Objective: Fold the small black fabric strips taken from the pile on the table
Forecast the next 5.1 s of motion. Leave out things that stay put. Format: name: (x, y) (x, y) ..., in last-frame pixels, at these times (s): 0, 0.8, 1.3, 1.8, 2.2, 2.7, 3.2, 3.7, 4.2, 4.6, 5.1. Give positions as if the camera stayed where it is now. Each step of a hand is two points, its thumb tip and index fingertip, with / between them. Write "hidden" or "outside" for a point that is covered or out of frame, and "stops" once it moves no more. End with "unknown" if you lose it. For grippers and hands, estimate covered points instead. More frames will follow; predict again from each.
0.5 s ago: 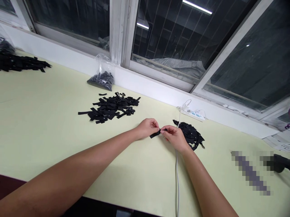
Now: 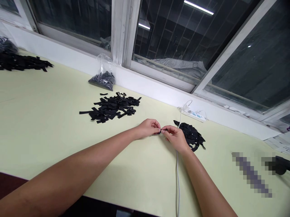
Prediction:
small black fabric strip: (160, 131) (164, 129) (163, 129) (162, 130) (196, 125) hidden hidden hidden hidden hidden hidden
small black fabric strip: hidden hidden hidden hidden hidden hidden hidden hidden (149, 106) (161, 128) (159, 128)
left hand: (162, 131)/(160, 129) (161, 132)/(160, 129) (160, 133)/(159, 129) (162, 131)/(160, 128) (163, 130)/(161, 129) (162, 131)/(160, 130) (140, 119)/(137, 112) (143, 118)/(134, 110) (149, 116)/(149, 107) (160, 126)/(161, 127) (157, 127)/(161, 127)
right hand: (162, 131)/(161, 131) (162, 130)/(162, 133) (160, 130)/(161, 134) (162, 128)/(164, 131) (191, 126)/(194, 125) (203, 132)/(205, 131) (190, 126)/(190, 126) (186, 126)/(186, 125) (183, 124)/(182, 124) (163, 128)/(162, 126) (162, 130)/(161, 127)

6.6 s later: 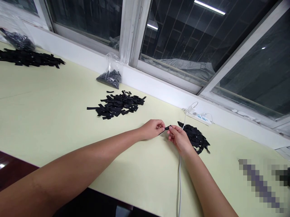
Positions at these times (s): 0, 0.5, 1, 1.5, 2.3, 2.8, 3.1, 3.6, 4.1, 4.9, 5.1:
left hand: (165, 129)/(165, 130) (163, 129)/(165, 130) (164, 131)/(164, 131) (160, 133)/(162, 136) (160, 133)/(161, 137) (160, 131)/(161, 136) (160, 131)/(164, 134) (162, 127)/(163, 126) (163, 132)/(165, 133) (164, 126)/(164, 125) (164, 124)/(164, 125)
right hand: (169, 126)/(169, 129) (168, 127)/(167, 129) (165, 131)/(165, 128) (165, 135)/(162, 128) (165, 136)/(160, 128) (164, 135)/(160, 127) (164, 133)/(162, 127) (165, 129)/(166, 127) (168, 127)/(170, 126) (167, 127)/(167, 129) (167, 127)/(168, 128)

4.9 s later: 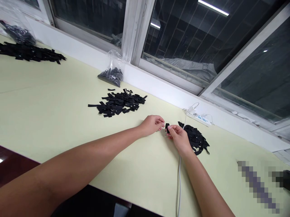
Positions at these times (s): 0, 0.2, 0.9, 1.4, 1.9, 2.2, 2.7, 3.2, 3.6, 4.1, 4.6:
left hand: (165, 125)/(165, 125) (165, 123)/(165, 124) (168, 124)/(167, 128) (168, 125)/(166, 128) (169, 126)/(168, 129) (169, 127)/(167, 127) (167, 124)/(166, 125) (166, 127)/(167, 123) (166, 126)/(168, 124) (162, 124)/(164, 124) (159, 129)/(161, 130)

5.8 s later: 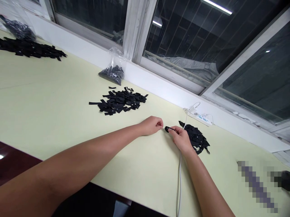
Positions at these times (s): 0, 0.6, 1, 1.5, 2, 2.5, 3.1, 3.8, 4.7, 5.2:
left hand: (162, 127)/(162, 128) (165, 127)/(166, 126) (166, 127)/(166, 126) (167, 128)/(167, 127) (166, 129)/(167, 128) (166, 129)/(166, 129) (164, 129)/(164, 130) (168, 130)/(167, 128) (166, 128)/(167, 128) (165, 124)/(167, 127)
right hand: (168, 129)/(168, 131) (168, 128)/(168, 130) (168, 128)/(168, 130) (168, 128)/(168, 129) (167, 129)/(166, 130) (167, 130)/(166, 131) (167, 131)/(167, 131) (169, 129)/(169, 130) (169, 129)/(170, 128) (174, 130)/(176, 125)

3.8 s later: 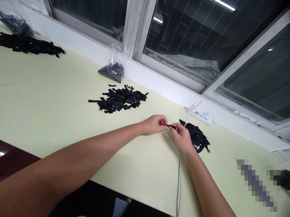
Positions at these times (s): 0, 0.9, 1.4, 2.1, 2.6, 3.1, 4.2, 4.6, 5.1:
left hand: (168, 128)/(167, 127) (166, 126)/(167, 127) (166, 123)/(167, 126) (168, 130)/(172, 134) (169, 129)/(172, 132) (169, 129)/(171, 133) (169, 130)/(170, 131) (169, 128)/(169, 130) (168, 125)/(167, 125)
right hand: (169, 127)/(170, 128) (170, 127)/(171, 127) (175, 128)/(176, 123) (172, 125)/(170, 118) (180, 120)/(170, 118) (181, 120)/(169, 120) (179, 120)/(168, 117) (179, 122)/(168, 120) (168, 126)/(166, 126)

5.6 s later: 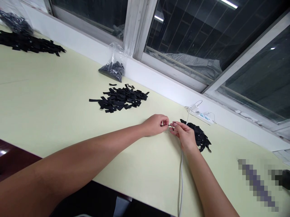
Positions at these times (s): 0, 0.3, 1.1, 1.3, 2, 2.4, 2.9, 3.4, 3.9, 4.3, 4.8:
right hand: (174, 123)/(173, 122) (173, 125)/(172, 123) (171, 129)/(167, 124) (170, 129)/(167, 125) (169, 132)/(164, 130) (170, 128)/(166, 124) (168, 127)/(169, 125) (172, 127)/(171, 128) (172, 126)/(172, 128) (173, 126)/(173, 128) (175, 126)/(174, 127)

